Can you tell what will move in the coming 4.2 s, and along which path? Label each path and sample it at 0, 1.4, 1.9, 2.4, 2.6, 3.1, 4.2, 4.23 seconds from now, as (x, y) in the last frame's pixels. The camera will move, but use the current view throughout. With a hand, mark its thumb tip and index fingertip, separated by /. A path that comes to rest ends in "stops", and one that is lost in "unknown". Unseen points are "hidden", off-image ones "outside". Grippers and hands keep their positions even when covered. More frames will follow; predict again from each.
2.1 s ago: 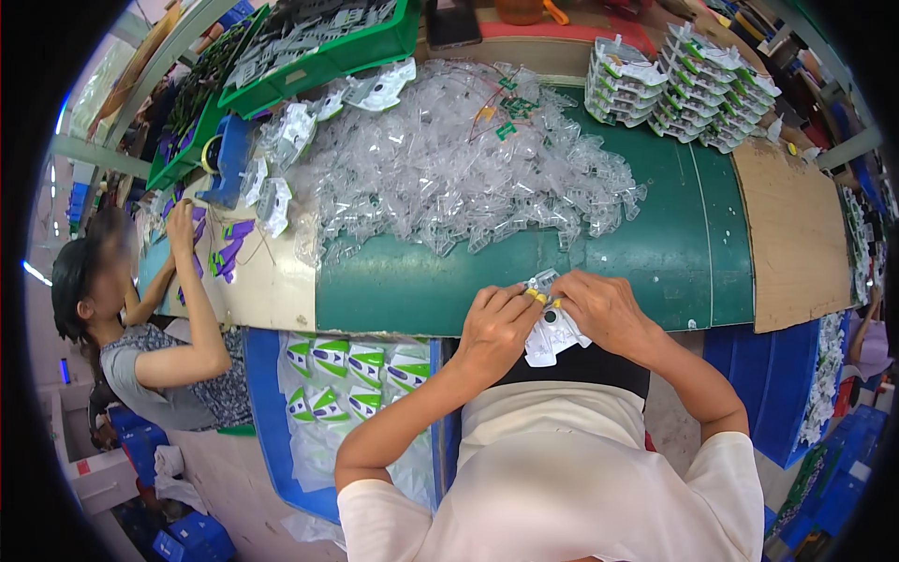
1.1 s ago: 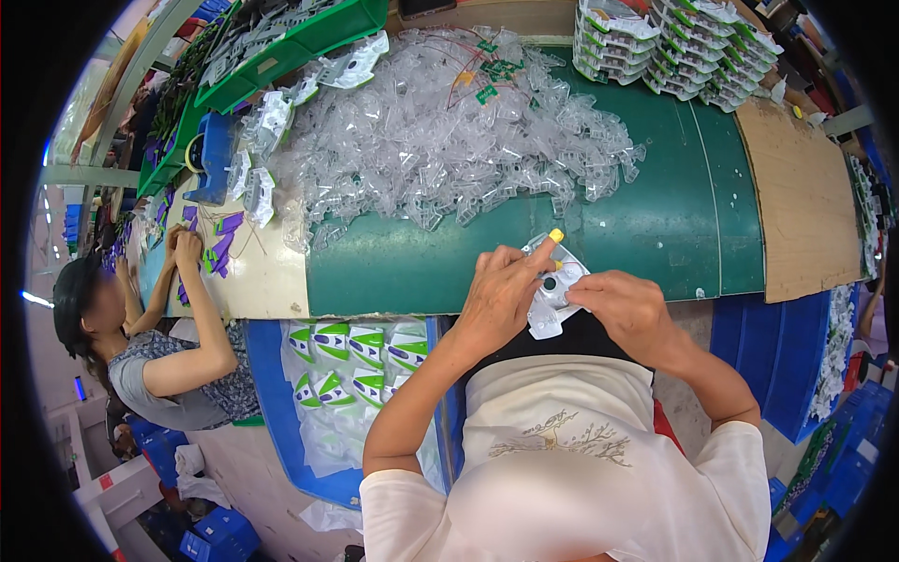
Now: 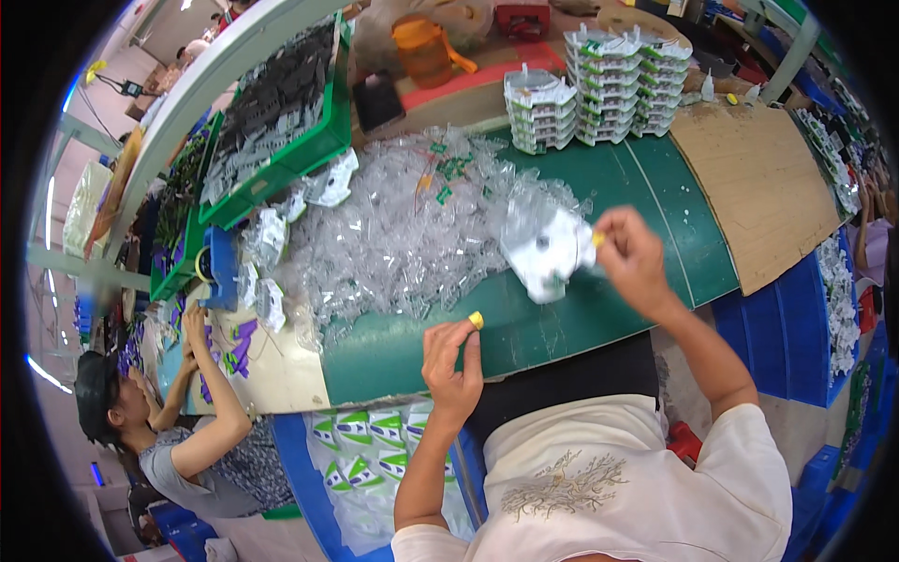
white and green plastic housing: (545, 247) (537, 77) stops
small green circuit board with wires: hidden (443, 170) (504, 283) (493, 306) (490, 311) (480, 325) (456, 330) (454, 329)
left hand: (473, 337)/(471, 324) (505, 344)/(502, 337) (443, 313)/(434, 285) (486, 319)/(479, 306) (487, 322)/(472, 308) (483, 337)/(479, 312) (461, 340)/(452, 321) (459, 340)/(450, 321)
right hand: (597, 242)/(599, 230) (412, 130)/(408, 135) (528, 278)/(524, 275) (515, 310)/(500, 298) (507, 314)/(499, 306) (492, 329)/(485, 325) (470, 339)/(463, 335) (468, 339)/(462, 333)

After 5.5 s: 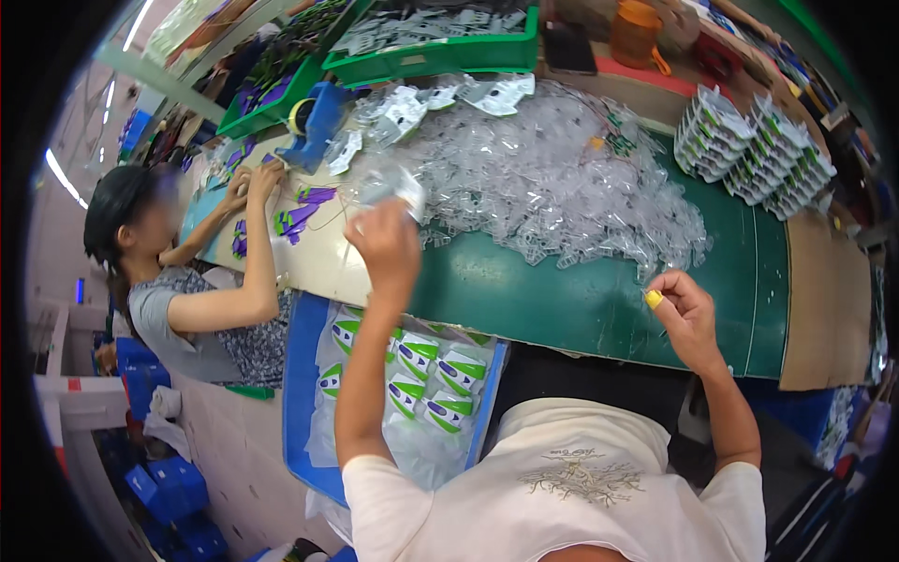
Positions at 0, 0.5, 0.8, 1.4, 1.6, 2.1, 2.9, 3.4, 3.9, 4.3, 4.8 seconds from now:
white and green plastic housing: (389, 190) (569, 326) (568, 326) (576, 337) (576, 339) (580, 341) (582, 341) stops
small green circuit board with wires: (650, 292) (645, 302) (642, 306) (659, 326) (660, 329) (659, 322) hidden hidden hidden (576, 365) (584, 361)
clear plastic insert: hidden hidden hidden (499, 295) (489, 292) (577, 310) (583, 313) hidden hidden hidden hidden
left hand: (407, 226)/(408, 213) (560, 362)/(564, 341) (567, 367)/(566, 342) (480, 290)/(491, 271) (477, 295)/(474, 280) (546, 336)/(562, 317) (565, 339)/(574, 308) (567, 338)/(586, 304) (566, 343)/(595, 309) (563, 339)/(592, 302) (559, 328)/(571, 304)
right hand: (648, 300)/(647, 296) (592, 334)/(593, 326) (585, 337)/(581, 327) (603, 344)/(594, 331) (604, 344)/(593, 330) (602, 341)/(589, 328) (608, 345)/(608, 335) (606, 348)/(603, 331) (619, 362)/(609, 348) (602, 374)/(597, 362) (628, 349)/(631, 337)

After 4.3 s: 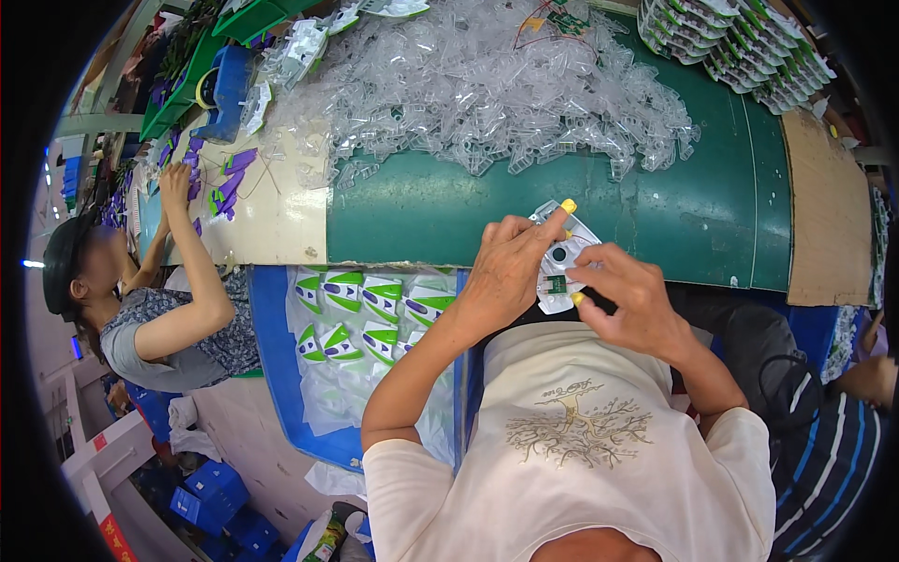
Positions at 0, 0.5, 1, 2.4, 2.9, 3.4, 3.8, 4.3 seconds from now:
white and green plastic housing: (560, 259) (565, 254) outside outside stops
small green circuit board with wires: hidden hidden hidden (555, 41) (576, 24) (568, 153) (529, 161) (541, 173)
left hand: (537, 255)/(563, 206) (528, 242)/(538, 212) (503, 210)/(498, 187) (518, 209)/(513, 191) (516, 206)/(513, 192) (493, 155)/(490, 123) (513, 170)/(509, 151) (536, 180)/(527, 160)
right hand: (589, 293)/(580, 279) (616, 259)/(619, 245) (742, 4)/(743, 2) (544, 31)/(536, 31) outside (602, 165)/(595, 155) (555, 175)/(546, 153) (557, 188)/(558, 179)

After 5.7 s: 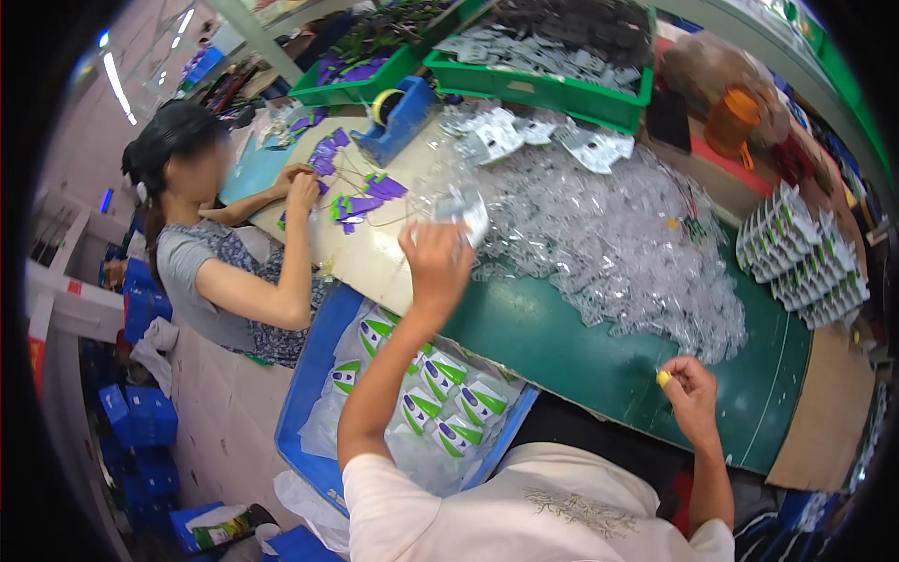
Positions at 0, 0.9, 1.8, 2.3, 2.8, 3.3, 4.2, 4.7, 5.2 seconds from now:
white and green plastic housing: (461, 218) (568, 378) (569, 379) (569, 377) (585, 388) (598, 398) (615, 400) stops
small green circuit board with wires: (659, 372) (651, 364) (644, 368) (648, 368) (659, 383) (671, 398) (686, 394) (683, 390) hidden
clear plastic insert: hidden hidden hidden hidden hidden (548, 304) (545, 335) (621, 373) (622, 371)
left hand: (464, 247)/(464, 232) (450, 192)/(429, 173) (441, 138)/(429, 128) (477, 204)/(466, 191) (545, 257)/(499, 228) (539, 307)/(535, 287) (540, 358)/(549, 340) (595, 395)/(613, 384) (606, 395)/(619, 376)
right hand: (662, 378)/(663, 376) (599, 383)/(584, 367) (594, 381)/(583, 368) (590, 376)/(582, 367) (606, 390)/(597, 378) (620, 400)/(611, 388) (639, 403)/(627, 387) (632, 403)/(625, 392) (635, 403)/(642, 390)

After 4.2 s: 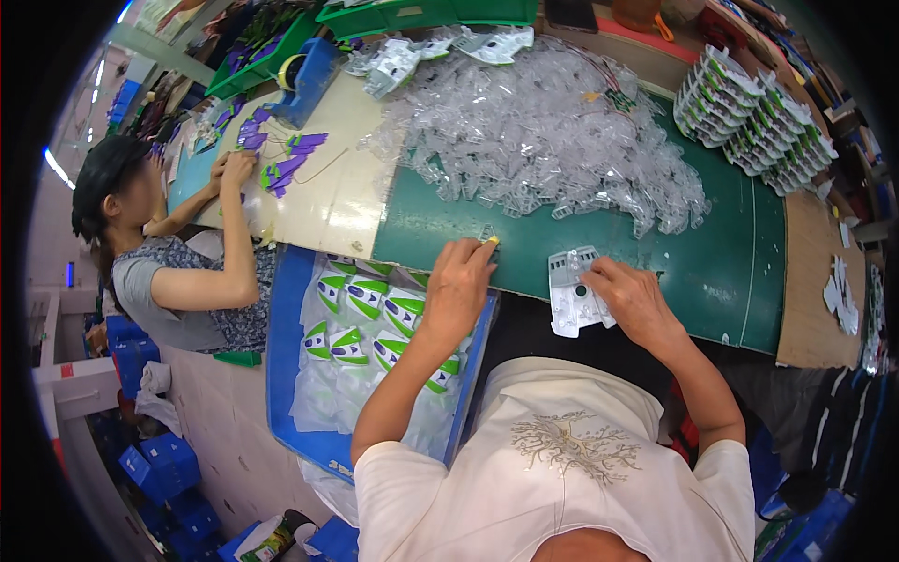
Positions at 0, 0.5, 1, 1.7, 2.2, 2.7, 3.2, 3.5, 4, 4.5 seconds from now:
white and green plastic housing: (577, 291) (579, 295) (580, 293) (582, 295) (581, 301) (726, 77) (729, 60) (736, 65) stops
clear plastic insert: (487, 240) (578, 264) (579, 260) hidden hidden hidden hidden hidden hidden hidden
left hand: (489, 265)/(492, 244) (557, 291)/(572, 275) (569, 291)/(576, 266) (568, 292)/(594, 248) (558, 291)/(575, 251) (547, 266)/(548, 246) (551, 267)/(551, 255) stops
right hand: (607, 293)/(589, 277) (600, 294)/(589, 283) (602, 293)/(607, 277) (607, 318)/(599, 307) (612, 311)/(617, 294) (761, 104)/(759, 95) (760, 76)/(764, 77) (644, 75)/(642, 71) (596, 36)/(593, 40) (607, 86)/(607, 89)

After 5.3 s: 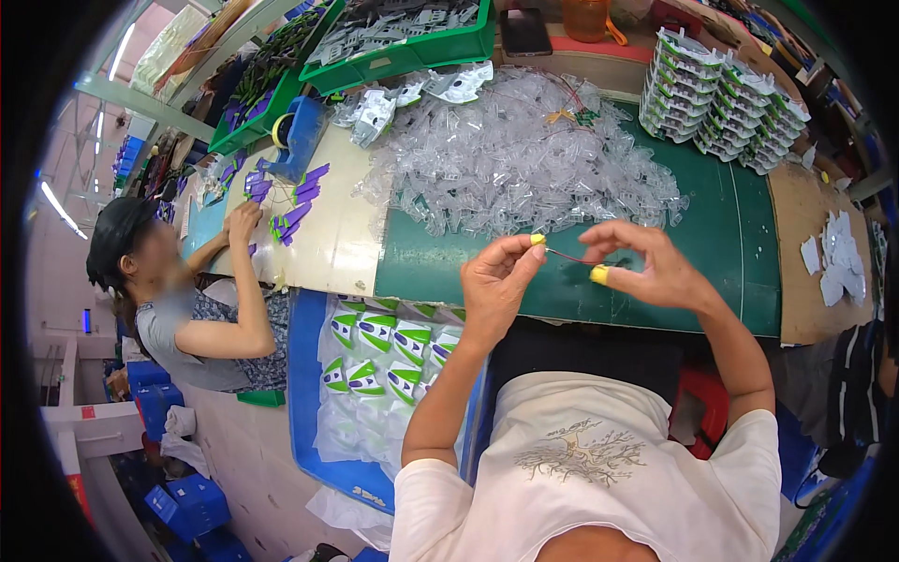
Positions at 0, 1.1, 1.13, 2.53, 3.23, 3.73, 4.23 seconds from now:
white and green plastic housing: (372, 115) (372, 115) (372, 115) (550, 308) (564, 311) (568, 317) (566, 318)
small green circuit board with wires: (583, 260) (616, 230) (617, 230) (624, 278) (641, 286) (638, 278) (636, 274)
clear plastic insert: hidden hidden hidden (497, 223) (508, 258) (562, 282) (564, 283)
left hand: (538, 252)/(539, 239) (489, 173)/(484, 153) (455, 149)/(444, 127) (505, 238)/(495, 224) (509, 285)/(506, 269) (542, 312)/(554, 297) (552, 312)/(555, 286)
right hand: (601, 269)/(595, 258) (607, 224)/(607, 220) (612, 223)/(613, 219) (577, 308)/(565, 299) (590, 310)/(574, 298) (585, 310)/(575, 300) (588, 313)/(588, 294)

